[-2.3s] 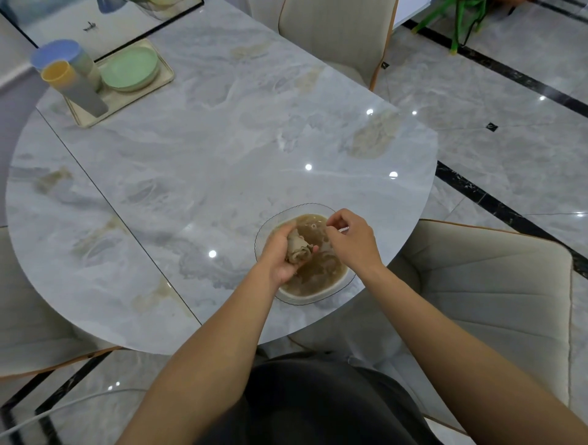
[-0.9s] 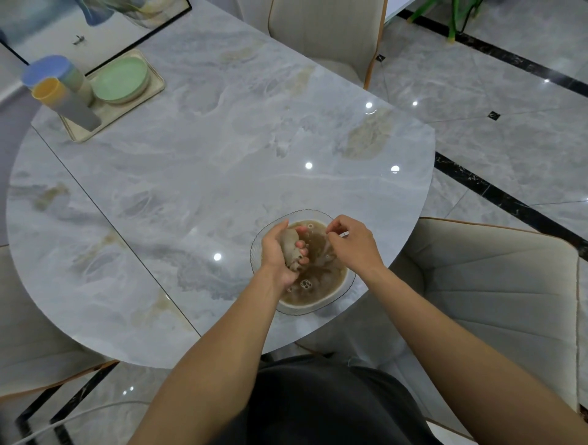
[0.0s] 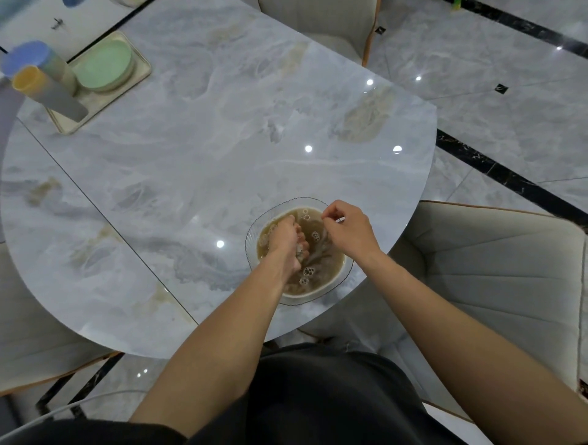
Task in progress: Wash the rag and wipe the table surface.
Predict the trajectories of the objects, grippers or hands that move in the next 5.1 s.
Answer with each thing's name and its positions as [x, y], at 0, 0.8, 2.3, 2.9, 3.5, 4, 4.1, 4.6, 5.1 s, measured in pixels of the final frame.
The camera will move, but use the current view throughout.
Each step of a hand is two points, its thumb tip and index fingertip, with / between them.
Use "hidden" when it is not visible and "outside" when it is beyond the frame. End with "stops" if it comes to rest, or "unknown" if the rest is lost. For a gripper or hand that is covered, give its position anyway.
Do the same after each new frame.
beige cloth rag: [300, 250] [293, 232] [302, 245] [298, 240] [297, 247] [294, 253] [293, 257] [208, 312] [90, 388]
left hand: [294, 222]/[296, 230] [309, 237]/[307, 229] [287, 208]/[302, 230] [288, 206]/[296, 220] [289, 218]/[314, 218] [282, 218]/[312, 225] [282, 217]/[316, 235] [191, 292]/[196, 290] [76, 363]/[81, 361]
right hand: [328, 218]/[323, 219] [333, 212]/[327, 211] [329, 210]/[325, 208] [338, 213]/[342, 201] [355, 226]/[348, 224] [300, 260]/[301, 233] [298, 264]/[299, 240] [220, 298]/[219, 305] [85, 384]/[87, 385]

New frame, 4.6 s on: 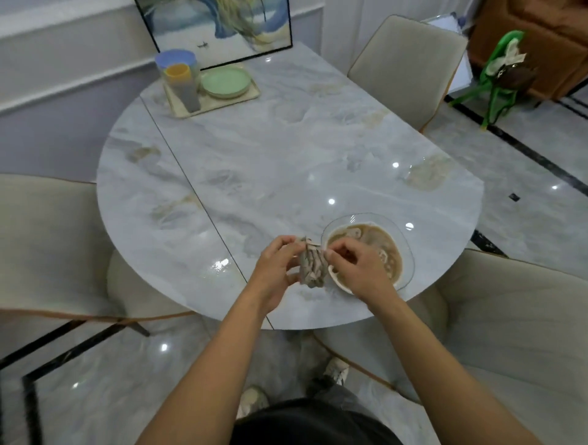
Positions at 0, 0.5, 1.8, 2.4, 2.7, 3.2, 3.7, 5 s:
beige cloth rag: [312, 264] [201, 296] [156, 298] [164, 316] [158, 314] [183, 337] [179, 354] [224, 279]
left hand: [302, 244]/[304, 245] [192, 274]/[195, 274] [117, 296]/[106, 299] [112, 280]/[150, 285] [127, 300]/[135, 287] [142, 324]/[139, 348] [139, 328]/[148, 328] [191, 266]/[198, 265]
right hand: [328, 254]/[327, 258] [206, 288]/[208, 288] [187, 264]/[182, 267] [191, 254]/[174, 248] [173, 275]/[172, 284] [219, 298]/[222, 299] [196, 326]/[208, 317] [237, 284]/[252, 266]

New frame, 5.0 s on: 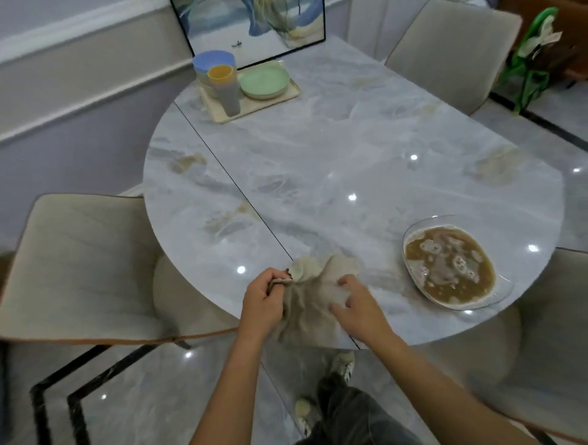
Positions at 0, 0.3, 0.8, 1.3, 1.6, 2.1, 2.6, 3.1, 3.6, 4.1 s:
beige cloth rag: [314, 298] [313, 283] [297, 281] [282, 275] [266, 271] [300, 299] [304, 300] [271, 263] [240, 226] [228, 218]
left hand: [278, 285]/[289, 285] [283, 272]/[279, 276] [262, 247]/[259, 253] [241, 260]/[235, 267] [225, 275]/[220, 284] [260, 277]/[256, 284] [257, 277]/[255, 283] [231, 240]/[227, 245] [203, 225]/[199, 229] [187, 236]/[185, 239]
right hand: [328, 302]/[337, 281] [303, 316]/[304, 295] [291, 285]/[316, 260] [281, 274]/[301, 251] [261, 273]/[274, 246] [304, 305]/[317, 279] [305, 297]/[322, 271] [271, 259]/[291, 234] [241, 221]/[252, 200] [221, 220]/[219, 195]

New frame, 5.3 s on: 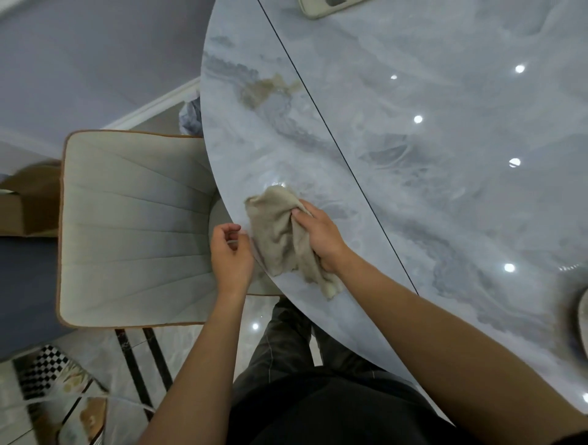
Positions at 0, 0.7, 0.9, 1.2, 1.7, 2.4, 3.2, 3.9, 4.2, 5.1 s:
beige cloth rag: [283, 237] [326, 235] [326, 244] [322, 238] [311, 237] [295, 200] [326, 135] [306, 72] [286, 51] [254, 74]
left hand: [241, 230]/[239, 228] [294, 229]/[296, 209] [306, 225]/[315, 216] [304, 220]/[312, 218] [312, 208]/[301, 212] [270, 223]/[285, 216] [224, 133]/[203, 114] stops
right hand: [295, 210]/[283, 202] [320, 215]/[311, 213] [315, 228]/[315, 218] [326, 247]/[328, 225] [319, 249]/[327, 252] [296, 203]/[301, 198] [306, 140]/[320, 115] [290, 86]/[294, 53] [274, 62]/[272, 34] [238, 86]/[234, 60]

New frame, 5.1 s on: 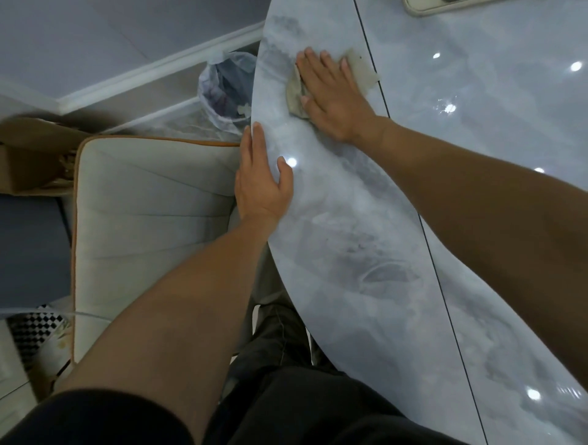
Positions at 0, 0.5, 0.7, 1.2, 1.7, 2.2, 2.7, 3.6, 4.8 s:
beige cloth rag: [327, 84] [338, 142] [343, 161] [350, 176] [344, 207] [284, 118] [376, 67] [432, 232] [445, 443]
left hand: [280, 158]/[254, 127] [280, 159]/[254, 128] [280, 159]/[254, 129] [280, 159]/[254, 128] [276, 157]/[254, 128] [266, 154]/[245, 130] [269, 157]/[249, 132] [312, 241]/[302, 208] [373, 435]/[377, 396]
right hand: [304, 98]/[303, 59] [313, 162]/[313, 120] [326, 177]/[321, 142] [352, 191]/[353, 160] [341, 237]/[337, 207] [298, 142]/[279, 119] [382, 102]/[369, 72] [440, 260]/[423, 230] outside/[435, 434]

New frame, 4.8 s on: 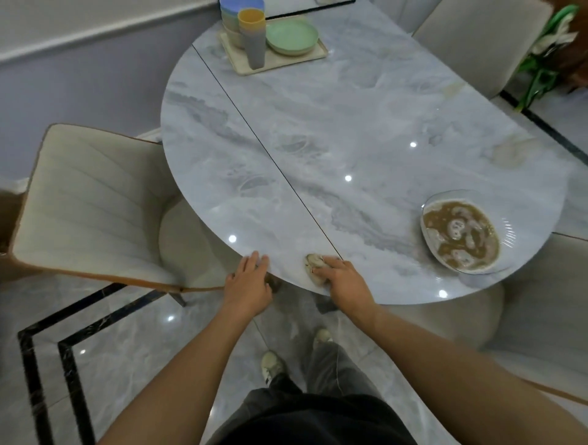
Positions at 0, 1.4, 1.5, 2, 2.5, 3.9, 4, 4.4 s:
beige cloth rag: [317, 269] [501, 176] [501, 172] [531, 155] [551, 142] [517, 151] [519, 155] [520, 144]
left hand: [267, 282]/[264, 253] [443, 160]/[443, 150] [451, 158]/[455, 147] [471, 152]/[469, 136] stops
right hand: [318, 281]/[314, 273] [506, 192]/[502, 175] [508, 188]/[502, 173] [536, 171]/[529, 154] [546, 150]/[549, 140] [522, 143]/[514, 139] [531, 142]/[527, 141] [522, 142]/[523, 145]

